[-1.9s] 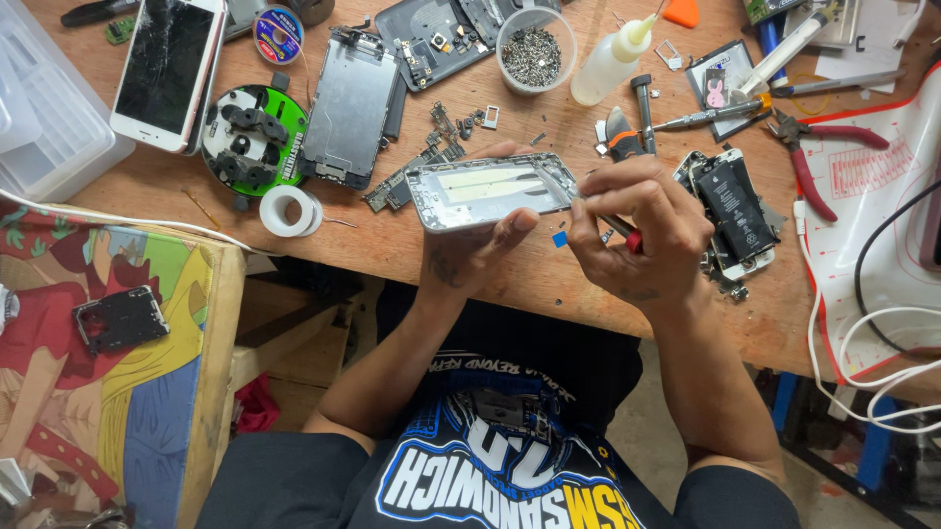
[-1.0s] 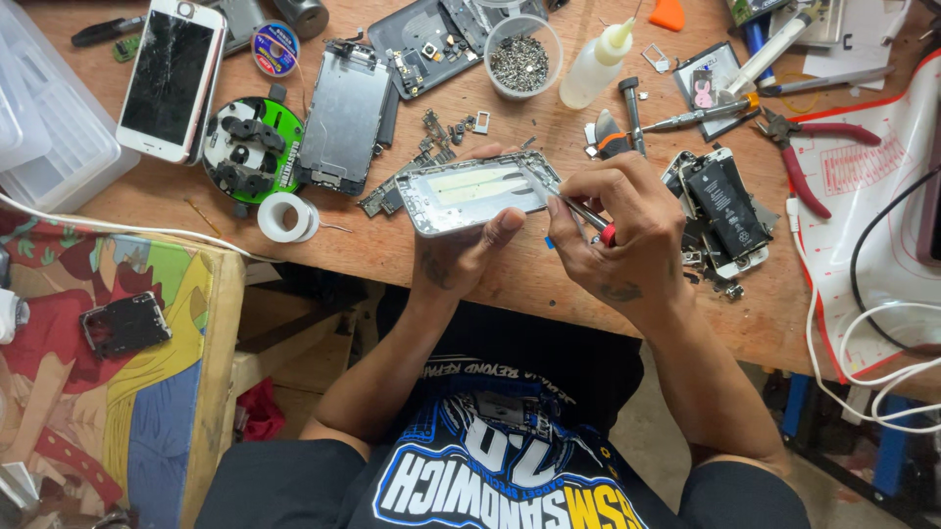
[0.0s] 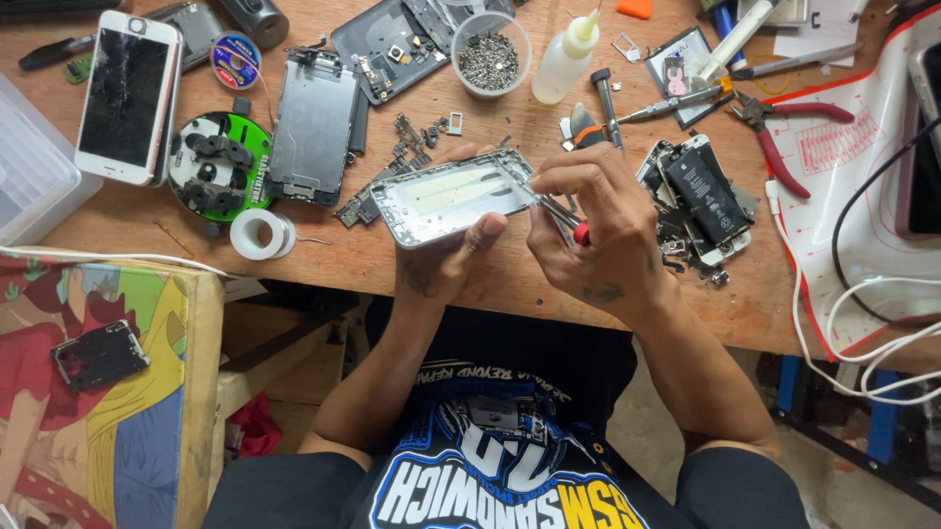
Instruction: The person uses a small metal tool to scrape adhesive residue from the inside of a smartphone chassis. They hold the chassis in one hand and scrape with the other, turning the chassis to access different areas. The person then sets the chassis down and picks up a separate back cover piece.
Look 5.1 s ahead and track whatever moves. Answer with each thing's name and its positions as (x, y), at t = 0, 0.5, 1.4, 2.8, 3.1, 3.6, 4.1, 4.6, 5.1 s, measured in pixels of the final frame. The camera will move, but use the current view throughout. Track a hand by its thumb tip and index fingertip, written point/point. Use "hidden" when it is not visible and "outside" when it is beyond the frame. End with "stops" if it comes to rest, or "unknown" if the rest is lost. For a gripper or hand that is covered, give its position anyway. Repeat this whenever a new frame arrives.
silver smartphone chassis: (456, 197) (445, 199) (449, 201) (455, 203) (456, 205) (438, 209) (424, 227) (420, 223) (422, 213)
small metal screwdriver with red cap: (544, 201) (542, 194) (561, 199) (564, 196) (565, 196) (582, 186) (586, 180) (555, 126) (519, 223)
left hand: (504, 218)/(471, 150) (501, 214)/(467, 140) (504, 212)/(470, 139) (500, 225)/(470, 155) (499, 225)/(469, 154) (479, 220)/(452, 154) (442, 231)/(459, 189) (433, 215)/(460, 187) (440, 199)/(437, 171)
right hand: (536, 206)/(549, 186) (532, 206)/(558, 175) (539, 197)/(559, 187) (542, 191)/(564, 184) (544, 194)/(564, 187) (566, 181)/(586, 179) (572, 175)/(590, 178) (543, 124)/(558, 118) (518, 225)/(522, 219)

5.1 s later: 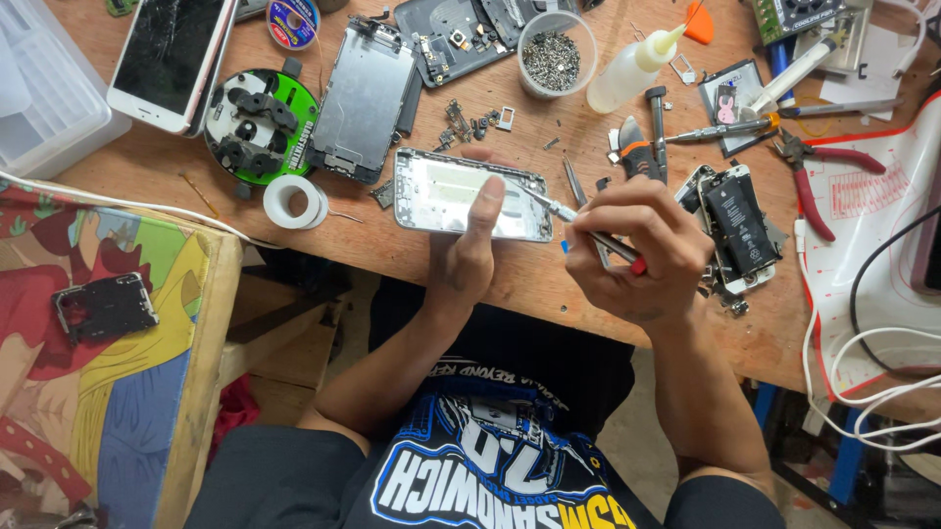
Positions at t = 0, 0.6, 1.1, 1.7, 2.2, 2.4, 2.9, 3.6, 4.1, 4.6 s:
silver smartphone chassis: (470, 197) (510, 184) (523, 183) (524, 184) stops
small metal screwdriver with red cap: (579, 220) (585, 205) (585, 197) (584, 198) (586, 198) (593, 194) (592, 199) (593, 200) (605, 195) (632, 177)
left hand: (494, 186)/(491, 156) (521, 228)/(506, 133) (547, 217)/(520, 140) (547, 220)/(524, 144) (552, 220)/(527, 140) (553, 219)/(526, 138) (557, 221)/(533, 138) stops
right hand: (575, 223)/(587, 217) (573, 202)/(593, 195) (576, 197)/(596, 191) (581, 189)/(599, 198) (572, 201)/(601, 184) (576, 190)/(604, 174) (582, 205)/(611, 181) (582, 194)/(601, 194) (601, 187)/(618, 190) (622, 163)/(640, 175)

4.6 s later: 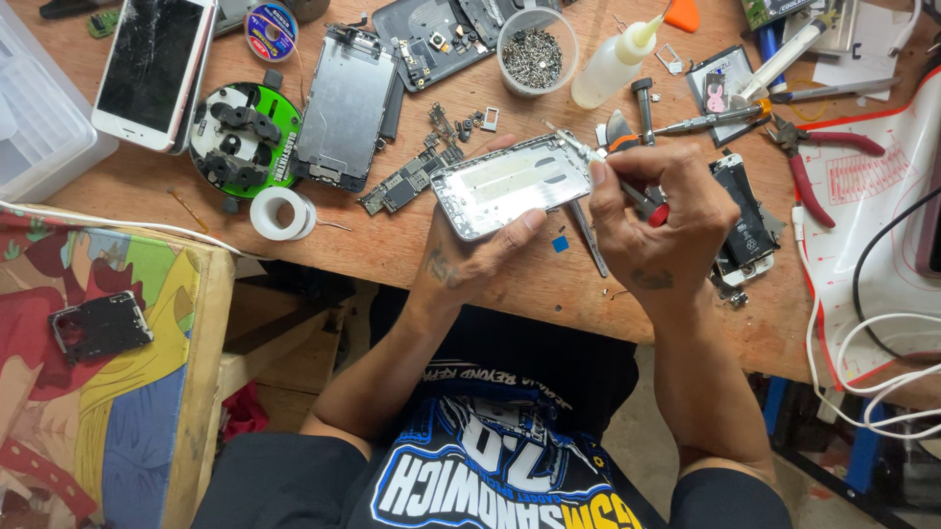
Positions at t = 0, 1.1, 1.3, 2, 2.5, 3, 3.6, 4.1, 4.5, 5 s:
silver smartphone chassis: (513, 184) (496, 177) (498, 179) (501, 180) (502, 181) (505, 182) (506, 187) (503, 206) stops
small metal screwdriver with red cap: (612, 172) (566, 186) (561, 191) (552, 190) (552, 192) (539, 199) (608, 153) (585, 183) (582, 180) (594, 181)
left hand: (539, 218)/(515, 139) (450, 178)/(491, 141) (452, 181)/(493, 143) (462, 185)/(497, 146) (463, 185)/(506, 151) (474, 192)/(496, 144) (473, 207)/(494, 147) (470, 212)/(504, 158) (470, 209)/(507, 161) (455, 196)/(503, 166)
right hand: (601, 158)/(620, 169) (561, 185)/(580, 181) (559, 189)/(575, 187) (548, 192)/(562, 187) (545, 188)/(560, 189) (526, 197)/(550, 205) (619, 156)/(627, 132) (571, 189)/(572, 172) (562, 186)/(571, 171) (564, 194)/(580, 185)

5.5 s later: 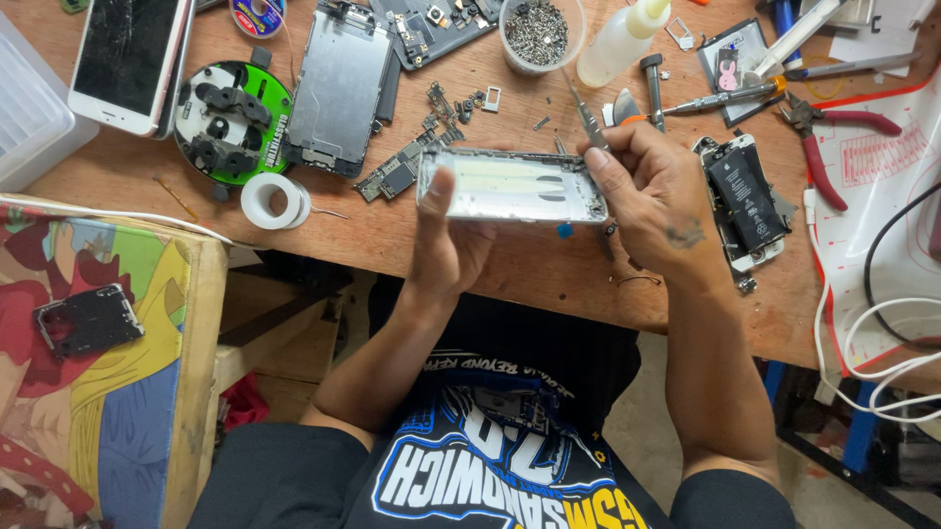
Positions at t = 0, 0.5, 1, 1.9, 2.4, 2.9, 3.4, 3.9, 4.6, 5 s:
silver smartphone chassis: (512, 187) (510, 175) (495, 179) (499, 178) (498, 180) (498, 177) (498, 178) (509, 164) (516, 143) (511, 143)
small metal screwdriver with red cap: (595, 134) (604, 128) (611, 176) (608, 179) (608, 178) (608, 177) (609, 175) (614, 164) (627, 149) (633, 146)
left hand: (445, 170)/(500, 150) (526, 211)/(510, 143) (529, 218)/(493, 137) (520, 222)/(487, 141) (518, 225)/(486, 135) (519, 224)/(487, 134) (521, 222)/(489, 135) (533, 208)/(495, 114) (535, 186)/(505, 92) (529, 190)/(499, 94)
right hand: (593, 154)/(585, 157) (606, 147)/(595, 140) (616, 167)/(624, 162) (604, 172)/(616, 163) (605, 170)/(615, 161) (605, 171)/(615, 162) (606, 168)/(614, 162) (604, 156)/(614, 150) (602, 152)/(628, 128) (607, 161)/(652, 104)

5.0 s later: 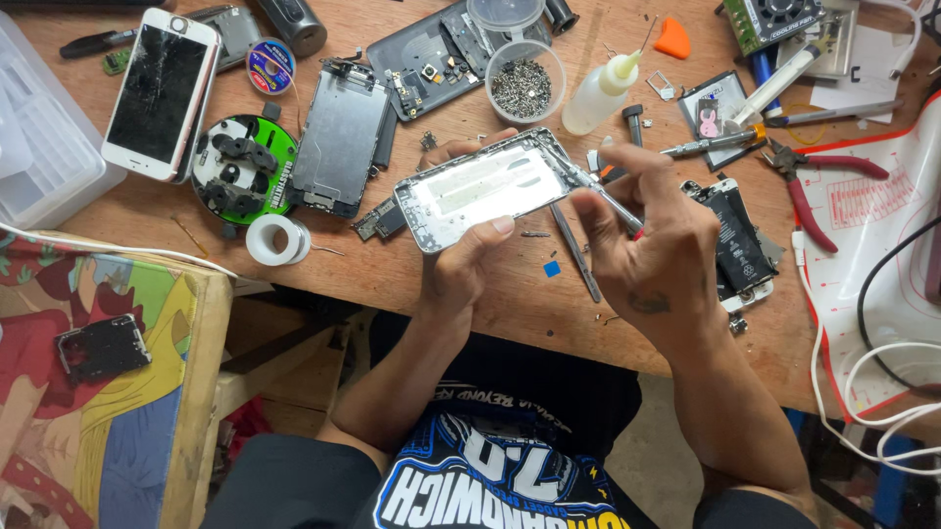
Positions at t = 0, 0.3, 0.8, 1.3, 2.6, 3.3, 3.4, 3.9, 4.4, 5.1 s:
silver smartphone chassis: (485, 188) (487, 188) (484, 187) (478, 189) (493, 214) (500, 217) (495, 216) (504, 218) (511, 220) (498, 216)
small metal screwdriver with red cap: (597, 188) (600, 188) (596, 186) (599, 158) (568, 196) (557, 198) (578, 187) (566, 237) (554, 243) (553, 238)
left hand: (503, 230)/(473, 145) (508, 225)/(478, 141) (500, 228)/(473, 142) (490, 223)/(466, 143) (507, 235)/(505, 166) (513, 240)/(511, 174) (507, 237)/(508, 170) (524, 230)/(520, 180) (522, 225)/(524, 179) (509, 214)/(515, 179)
right hand: (574, 202)/(610, 150) (578, 194)/(616, 147) (578, 185)/(589, 168) (595, 170)/(607, 154) (579, 200)/(567, 168) (561, 203)/(551, 180) (573, 189)/(574, 170) (549, 198)/(575, 177) (549, 200)/(565, 186) (547, 205)/(566, 189)

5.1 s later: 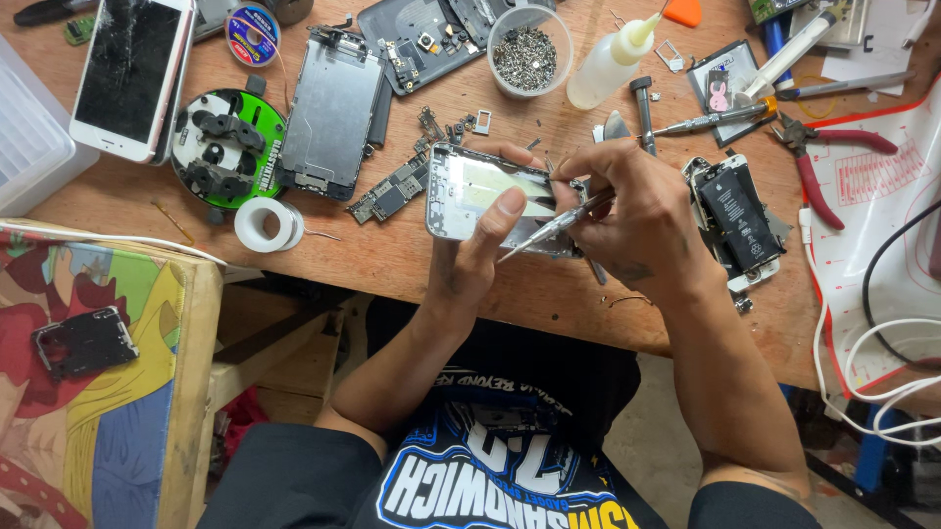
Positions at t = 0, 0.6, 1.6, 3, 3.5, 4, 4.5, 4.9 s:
silver smartphone chassis: (503, 200) (497, 203) (493, 208) stops
small metal screwdriver with red cap: (559, 223) (583, 198) (582, 174) (568, 175) (569, 175) (569, 188) (554, 185) (566, 174)
left hand: (516, 198)/(521, 161) (490, 188)/(518, 160) (485, 198)/(517, 178) (471, 182)/(506, 163) (462, 179)/(500, 161) (457, 179)/(500, 162) (463, 174)/(511, 168) (465, 183)/(508, 168)
right hand: (553, 189)/(574, 171) (567, 189)/(594, 159) (583, 198)/(580, 165) (557, 188)/(569, 176) (559, 190)/(567, 181) (557, 196)/(558, 187) (559, 201)/(557, 179) (559, 198)/(562, 171)

